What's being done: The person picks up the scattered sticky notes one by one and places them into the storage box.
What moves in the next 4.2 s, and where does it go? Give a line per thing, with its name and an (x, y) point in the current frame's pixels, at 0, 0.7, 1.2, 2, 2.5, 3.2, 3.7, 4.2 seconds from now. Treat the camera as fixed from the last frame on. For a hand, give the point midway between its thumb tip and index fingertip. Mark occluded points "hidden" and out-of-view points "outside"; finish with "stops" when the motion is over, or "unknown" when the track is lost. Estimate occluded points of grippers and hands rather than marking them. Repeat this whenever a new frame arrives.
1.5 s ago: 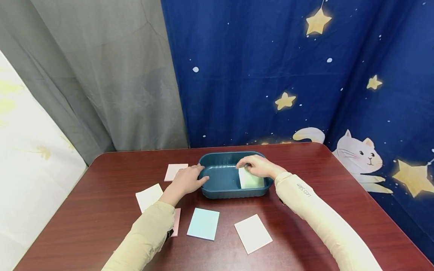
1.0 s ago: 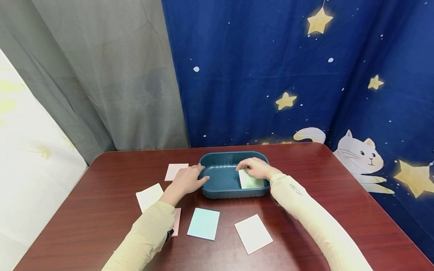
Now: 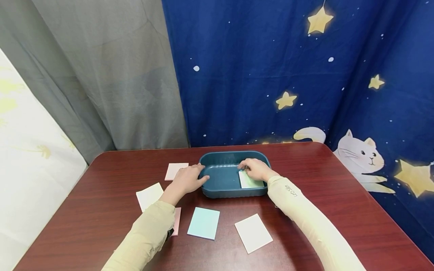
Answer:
right hand: (239, 169) (236, 170) (232, 176) (235, 195) (241, 206) (245, 219) (246, 226) (245, 230)

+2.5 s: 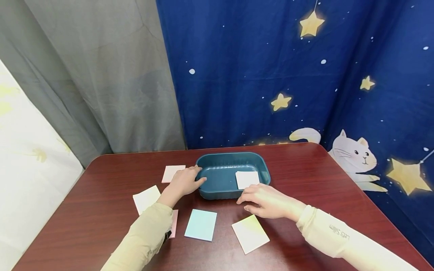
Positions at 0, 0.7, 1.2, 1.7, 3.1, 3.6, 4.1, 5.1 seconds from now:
pale yellow sticky note pad: (250, 233) (250, 233) (250, 233) (251, 234) (253, 235) (256, 236) (258, 239) (263, 219)
right hand: (237, 207) (242, 220) (243, 227) (243, 231) (247, 236) (247, 232) (251, 230) (255, 210)

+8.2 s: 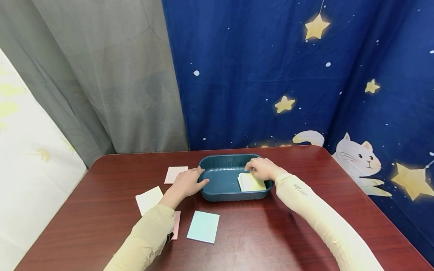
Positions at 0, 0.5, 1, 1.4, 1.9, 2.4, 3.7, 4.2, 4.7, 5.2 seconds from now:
left hand: (202, 176) (203, 176) (203, 176) (203, 176) (202, 176) (203, 177) (218, 204) (216, 227) (209, 226) (207, 225)
right hand: (246, 171) (248, 171) (255, 172) (257, 171) (258, 176) (258, 182) stops

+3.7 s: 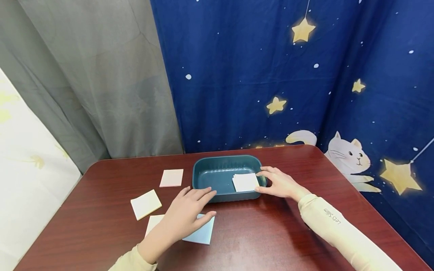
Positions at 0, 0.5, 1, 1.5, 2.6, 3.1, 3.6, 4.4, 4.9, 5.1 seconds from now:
left hand: (212, 204) (210, 228) (203, 227) (202, 226) (199, 229) (202, 228) (203, 229) (202, 220) (206, 216) (206, 213)

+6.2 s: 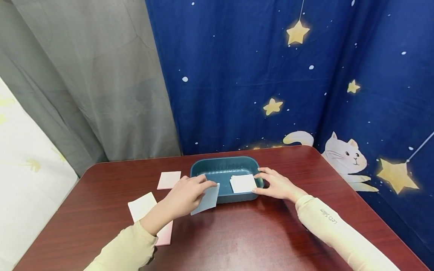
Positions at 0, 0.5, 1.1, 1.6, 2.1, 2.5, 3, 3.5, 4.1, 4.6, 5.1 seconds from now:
light blue sticky note pad: (205, 199) (209, 186) (211, 181) (212, 181) (214, 182) (213, 183) stops
left hand: (206, 189) (209, 177) (210, 172) (211, 172) (212, 173) (211, 175) (208, 176) (209, 176) (210, 179) (212, 185) (212, 191)

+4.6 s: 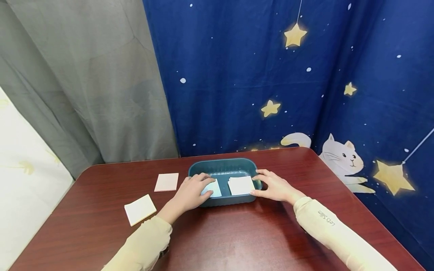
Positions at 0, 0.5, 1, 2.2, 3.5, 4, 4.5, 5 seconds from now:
left hand: (210, 187) (210, 193) (211, 197) (202, 212) (181, 220) (172, 226) (165, 232) (161, 237)

